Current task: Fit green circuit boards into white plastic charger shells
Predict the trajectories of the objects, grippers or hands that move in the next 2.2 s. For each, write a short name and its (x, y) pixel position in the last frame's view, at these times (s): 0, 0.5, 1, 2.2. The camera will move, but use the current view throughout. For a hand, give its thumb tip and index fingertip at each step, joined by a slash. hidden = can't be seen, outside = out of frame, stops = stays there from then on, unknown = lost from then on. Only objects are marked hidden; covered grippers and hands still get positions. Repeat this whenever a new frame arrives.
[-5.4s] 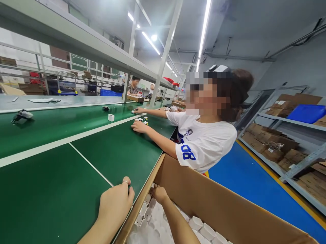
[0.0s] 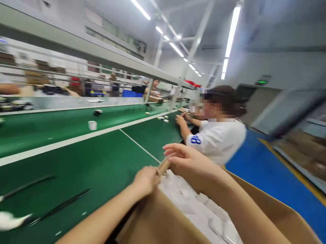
thin white foam sheet: (191, 203) (167, 199) (164, 203) (164, 206)
left hand: (161, 182)/(159, 178) (174, 204)/(176, 194) (166, 217)/(161, 215) (160, 217)/(159, 213)

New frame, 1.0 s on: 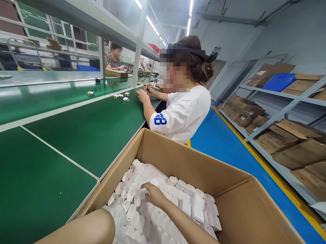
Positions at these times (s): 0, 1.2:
thin white foam sheet: (118, 220) (115, 232)
left hand: (122, 242)/(115, 239) outside
right hand: (138, 198)/(135, 191) (138, 188)/(136, 180)

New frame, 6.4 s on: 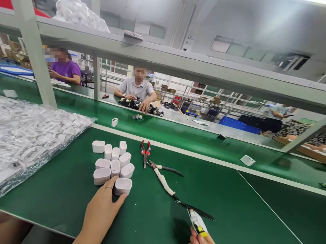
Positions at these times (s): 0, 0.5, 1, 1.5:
white plastic charger shell: (123, 186) (147, 220) (159, 228) (165, 235)
green circuit board with white pad: hidden hidden outside (169, 239)
left hand: (121, 191)/(118, 179) (144, 208)/(148, 201) (159, 216)/(160, 215) (160, 214)/(168, 227)

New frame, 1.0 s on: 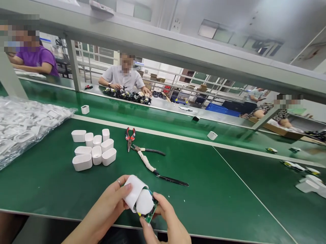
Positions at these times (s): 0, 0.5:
white plastic charger shell: (134, 192) (140, 197)
green circuit board with white pad: (147, 205) (144, 199)
left hand: (134, 182)/(138, 183) (138, 183)/(145, 191)
right hand: (148, 213)/(152, 193) (140, 210)/(147, 191)

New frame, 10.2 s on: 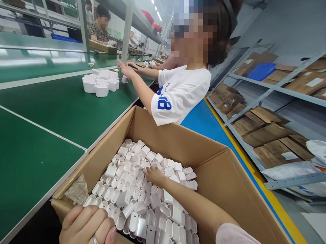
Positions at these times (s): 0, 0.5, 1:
right hand: (148, 180)/(146, 175) (128, 177)/(128, 172) (131, 178)/(129, 174)

